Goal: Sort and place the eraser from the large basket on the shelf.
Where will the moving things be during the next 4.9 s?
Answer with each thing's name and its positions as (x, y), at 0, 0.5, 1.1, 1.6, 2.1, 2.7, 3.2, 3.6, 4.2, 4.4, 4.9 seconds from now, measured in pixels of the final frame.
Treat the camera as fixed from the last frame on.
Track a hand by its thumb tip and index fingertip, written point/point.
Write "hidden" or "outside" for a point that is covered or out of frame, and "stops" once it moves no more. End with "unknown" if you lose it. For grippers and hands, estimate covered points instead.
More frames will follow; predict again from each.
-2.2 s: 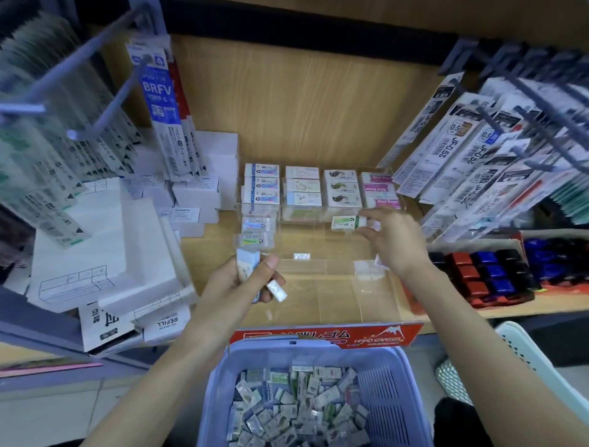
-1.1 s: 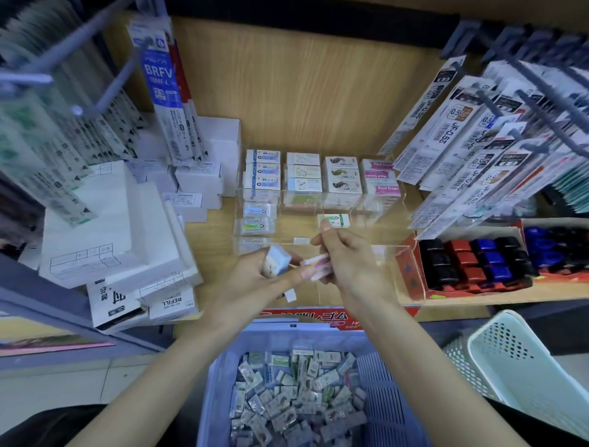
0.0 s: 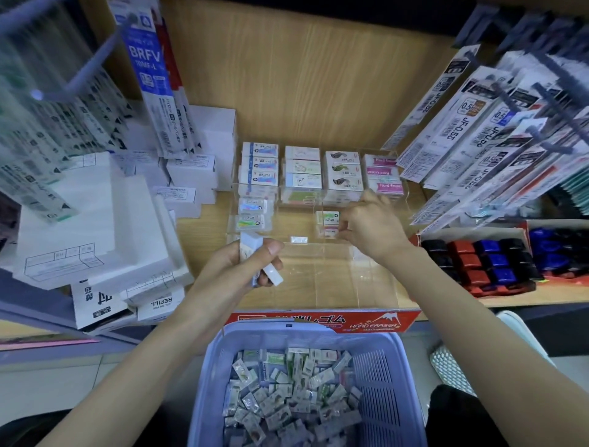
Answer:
white eraser with pink edge: (301, 246) (303, 239) (292, 212) (293, 221) (288, 212) stops
pale yellow-green eraser: (273, 274) (260, 271) (253, 269) (253, 270) (251, 269) (255, 264) (284, 276) (309, 267) (303, 259) (301, 218) (293, 224)
pale blue eraser: (249, 248) (236, 244) (227, 242) (228, 243) (225, 243) (226, 241) (257, 250) (256, 254) (251, 255) (238, 247) (252, 242)
left hand: (277, 244)/(287, 248) (264, 241)/(276, 243) (253, 241)/(265, 243) (256, 241)/(267, 247) (253, 242)/(265, 245) (244, 256)/(258, 239) (285, 264)/(283, 254) (290, 264)/(283, 255) (273, 254)/(276, 255) (251, 259)/(252, 236) (261, 253)/(253, 233)
right hand: (335, 229)/(340, 226) (297, 241)/(290, 230) (294, 211)/(300, 202) (293, 227)/(296, 207) (322, 248)/(309, 232) (300, 218)/(277, 212) (273, 294)/(273, 262) (322, 263)/(324, 253) (309, 274)/(315, 253) (308, 227)/(312, 213) (296, 226)/(303, 214)

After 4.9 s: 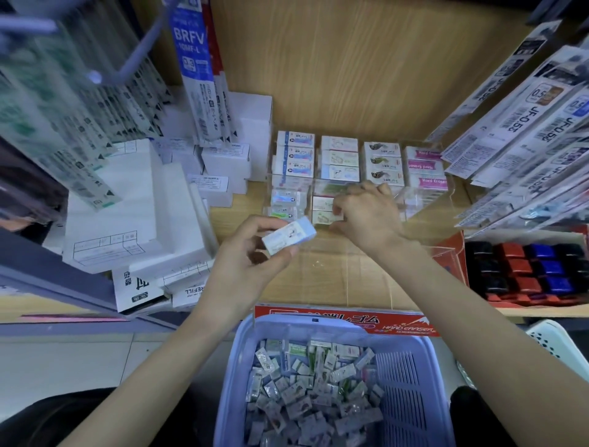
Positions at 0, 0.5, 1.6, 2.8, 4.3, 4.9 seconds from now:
pale blue eraser: (288, 236) (315, 253) (330, 238) stops
left hand: (297, 247)/(291, 227) (321, 264)/(322, 231) (286, 260)/(265, 209) (248, 365)/(243, 333) (323, 384)/(321, 371) (318, 394)/(321, 385)
right hand: (329, 220)/(336, 208) (321, 263)/(319, 247) (332, 224)/(326, 217) (304, 387)/(313, 371) (340, 440)/(342, 416) (351, 395)/(357, 403)

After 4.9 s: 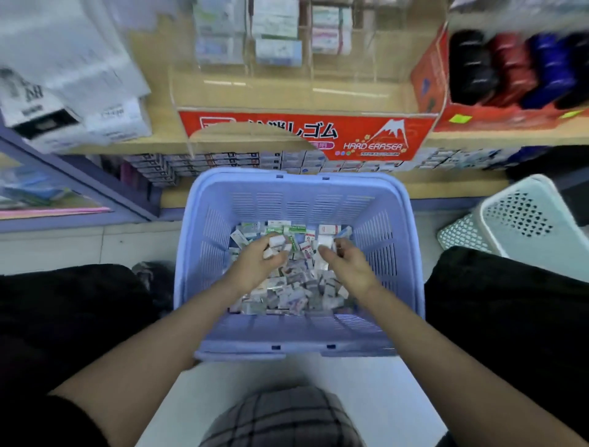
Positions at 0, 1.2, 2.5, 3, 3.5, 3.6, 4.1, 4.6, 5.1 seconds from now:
white eraser with green leaf picture: hidden (288, 55) outside outside (383, 2) (380, 13) outside stops
white eraser with blue edge: hidden (345, 16) (406, 6) outside outside outside outside outside (308, 22)
white eraser with orange picture: hidden (380, 19) hidden hidden hidden hidden outside outside (346, 26)
green-label eraser: (276, 241) (220, 3) outside outside outside outside outside outside outside
white eraser with green picture and red mark: hidden (211, 125) (231, 100) (249, 77) (258, 66) (255, 67) (261, 58) (257, 45) (256, 89)
left hand: (287, 250)/(291, 243) outside/(274, 36) outside/(288, 5) outside outside outside outside outside outside
right hand: (320, 246)/(327, 254) (319, 36)/outside (369, 5)/outside outside outside (404, 3)/outside outside outside (297, 40)/(303, 10)

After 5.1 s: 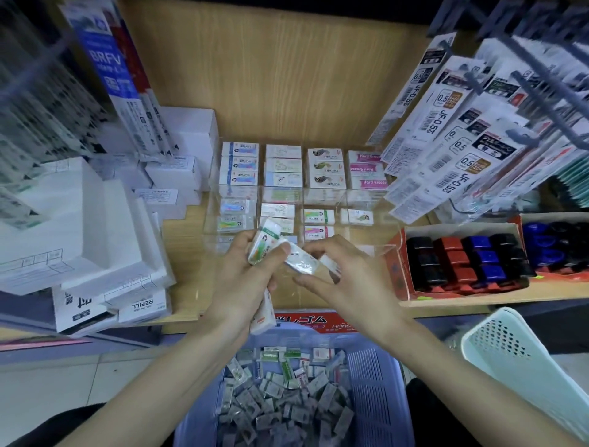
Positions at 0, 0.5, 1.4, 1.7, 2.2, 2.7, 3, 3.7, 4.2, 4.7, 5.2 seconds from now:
white eraser with blue edge: (302, 261) (279, 254) (280, 202) (274, 217) (280, 227) (275, 220) (272, 211) stops
white eraser with orange picture: (329, 265) (315, 257) (301, 201) hidden hidden hidden hidden hidden (291, 250) (272, 276) (311, 242)
green-label eraser: (264, 241) (239, 245) (209, 228) (206, 228) (204, 226) (206, 225) (205, 224) (206, 224) (232, 234) (238, 252) (243, 244)
white eraser with green picture and red mark: (263, 313) (235, 316) (201, 303) (198, 303) (196, 301) (198, 299) (197, 298) (198, 298) (209, 306) (221, 318) (231, 312)
left hand: (286, 242)/(278, 237) (261, 242)/(254, 239) (217, 216)/(225, 225) (216, 216)/(222, 224) (214, 214)/(221, 223) (217, 214)/(224, 224) (216, 215)/(223, 224) (219, 215)/(225, 224) (241, 235)/(247, 235) (265, 260)/(258, 254) (265, 241)/(263, 243)
right hand: (294, 275)/(299, 249) (282, 268)/(282, 247) (284, 192)/(301, 199) (277, 198)/(294, 198) (288, 229)/(294, 205) (293, 222)/(274, 200) (270, 214)/(283, 202) (276, 217)/(276, 199) (288, 269)/(285, 226) (280, 293)/(272, 261) (315, 262)/(317, 229)

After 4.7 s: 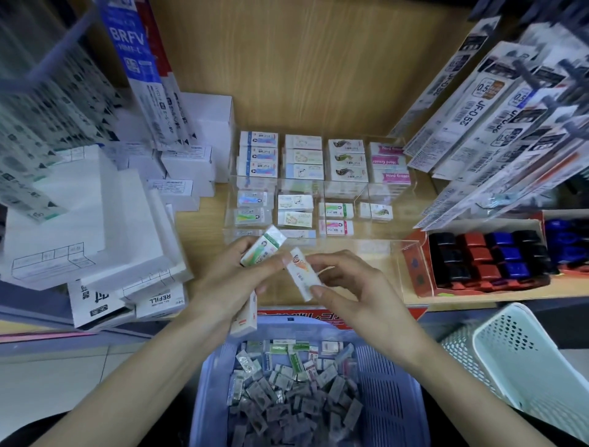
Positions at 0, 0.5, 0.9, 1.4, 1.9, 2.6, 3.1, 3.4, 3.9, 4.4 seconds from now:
white eraser with orange picture: (303, 274) (341, 238) (389, 202) (386, 212) (385, 210) (383, 212) (386, 221) (379, 225) stops
green-label eraser: (262, 247) (269, 239) (271, 235) (276, 234) (275, 233) (276, 232) (276, 232) (276, 231) (281, 242) (302, 271)
white eraser with green picture and red mark: (246, 315) (257, 310) (252, 307) (257, 305) (256, 303) (256, 303) (256, 303) (256, 303) (257, 302) (262, 320)
left hand: (291, 256)/(281, 250) (292, 237)/(287, 238) (290, 233)/(289, 232) (295, 230)/(295, 230) (295, 228)/(295, 229) (294, 228)/(294, 229) (293, 228)/(296, 229) (293, 228)/(296, 229) (277, 231)/(299, 244) (301, 258)/(310, 266)
right hand: (307, 290)/(301, 257) (342, 258)/(345, 224) (384, 215)/(388, 175) (403, 220)/(396, 194) (394, 213)/(378, 194) (385, 226)/(380, 192) (391, 225)/(390, 208) (374, 226)/(378, 210) (377, 218)/(382, 209) (315, 273)/(306, 252)

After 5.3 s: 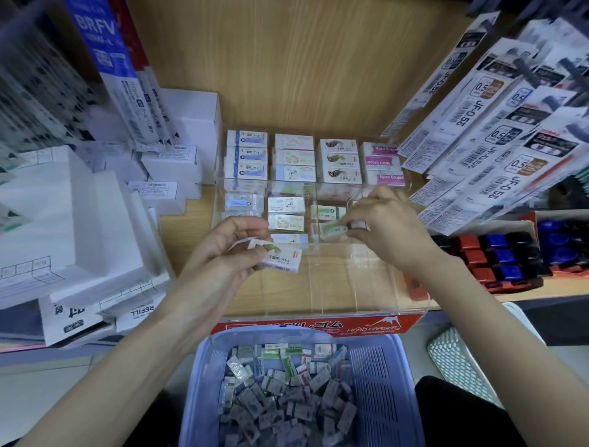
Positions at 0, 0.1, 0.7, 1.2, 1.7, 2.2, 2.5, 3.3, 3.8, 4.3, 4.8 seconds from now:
white eraser with green picture and red mark: (275, 255) (275, 256) (276, 258) (281, 246) (294, 248) (308, 289) (408, 212) (385, 231) (373, 241) stops
left hand: (266, 253)/(273, 226) (266, 252)/(274, 227) (268, 253)/(275, 231) (286, 250)/(272, 226) (287, 259)/(285, 236) (318, 281)/(305, 220) (300, 255)/(296, 217) (310, 280)/(297, 261) (295, 342)/(293, 286) (224, 392)/(220, 350) (214, 391)/(205, 348)
right hand: (341, 229)/(337, 216) (341, 235)/(334, 225) (331, 233)/(331, 231) (281, 264)/(272, 220) (286, 274)/(300, 249) (315, 289)/(311, 264) (404, 226)/(412, 202) (380, 225)/(384, 233) (367, 334)/(358, 332) (300, 423)/(292, 386) (298, 418)/(296, 387)

